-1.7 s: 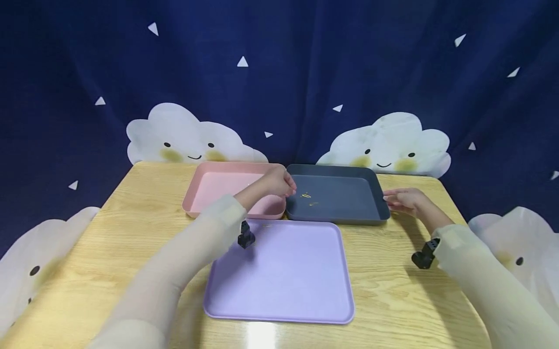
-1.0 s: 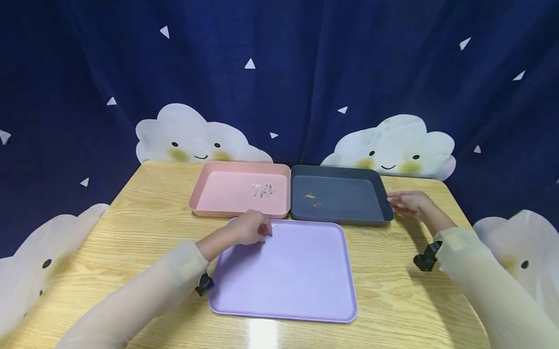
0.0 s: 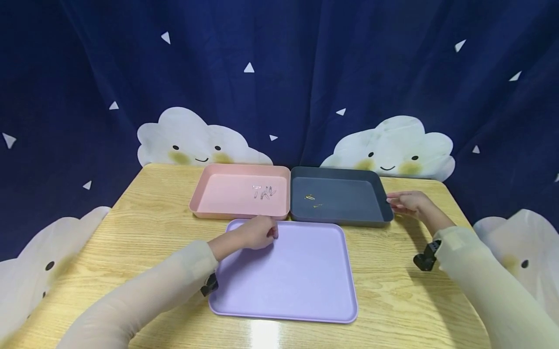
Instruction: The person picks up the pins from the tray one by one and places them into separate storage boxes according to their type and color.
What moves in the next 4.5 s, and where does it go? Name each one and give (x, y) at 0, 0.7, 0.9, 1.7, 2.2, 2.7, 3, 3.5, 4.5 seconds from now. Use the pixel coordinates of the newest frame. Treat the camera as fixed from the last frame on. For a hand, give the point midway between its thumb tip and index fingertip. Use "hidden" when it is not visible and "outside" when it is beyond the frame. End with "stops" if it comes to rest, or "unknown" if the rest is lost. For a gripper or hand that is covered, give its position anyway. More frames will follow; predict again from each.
small gold pin: hidden (281, 241) (284, 241) (306, 206) (312, 197) (310, 192) hidden hidden hidden
left hand: (275, 238) (287, 239) (292, 236) (311, 209) (317, 194) (317, 190) (310, 189) (311, 184) (273, 231)

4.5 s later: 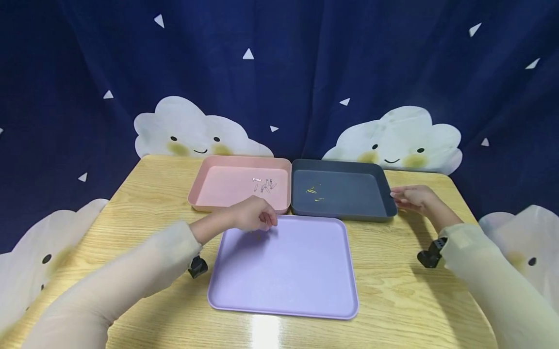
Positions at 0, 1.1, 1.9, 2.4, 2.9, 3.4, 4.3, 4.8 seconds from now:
small gold pin: hidden hidden hidden (284, 247) (289, 239) (300, 212) (313, 188) hidden
left hand: (273, 227) (273, 237) (274, 241) (285, 246) (293, 236) (303, 212) (316, 185) (309, 177)

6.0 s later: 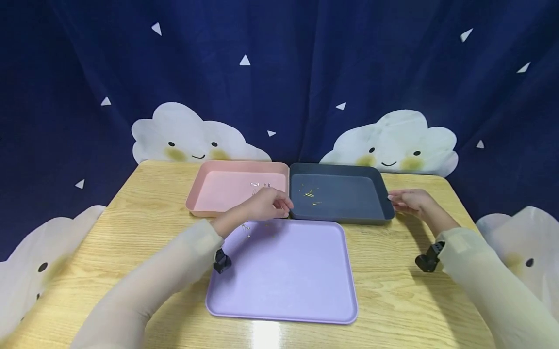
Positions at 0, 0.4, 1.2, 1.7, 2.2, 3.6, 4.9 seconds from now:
small gold pin: hidden hidden hidden hidden (281, 249) (311, 191) hidden
left hand: (291, 212) (282, 234) (272, 242) (273, 246) (282, 250) (314, 196) (313, 178)

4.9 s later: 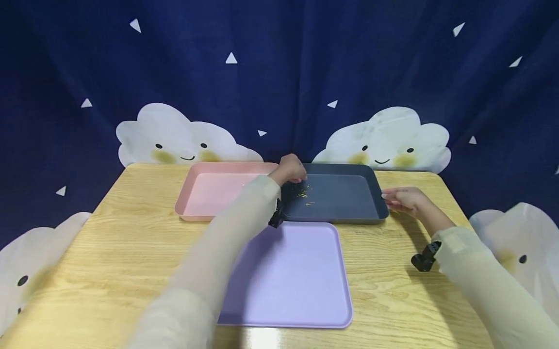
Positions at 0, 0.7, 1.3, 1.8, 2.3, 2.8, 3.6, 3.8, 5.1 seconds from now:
left hand: (305, 178) (283, 218) (265, 238) (263, 244) (263, 246) (268, 243) (275, 239) (280, 235) unknown

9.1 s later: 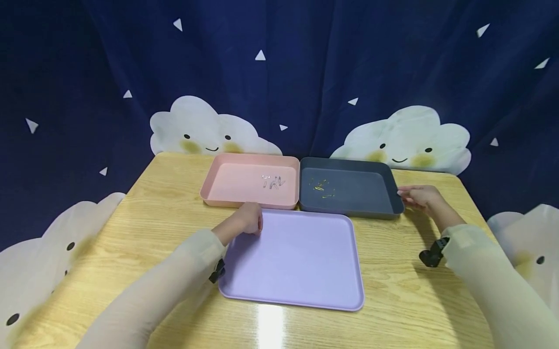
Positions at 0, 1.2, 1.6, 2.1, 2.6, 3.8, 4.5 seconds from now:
small gold pin: hidden (273, 231) (283, 221) (301, 207) (314, 185) (323, 186) hidden
left hand: (262, 232) (275, 230) (285, 221) (304, 206) (316, 185) (326, 185) (287, 203)

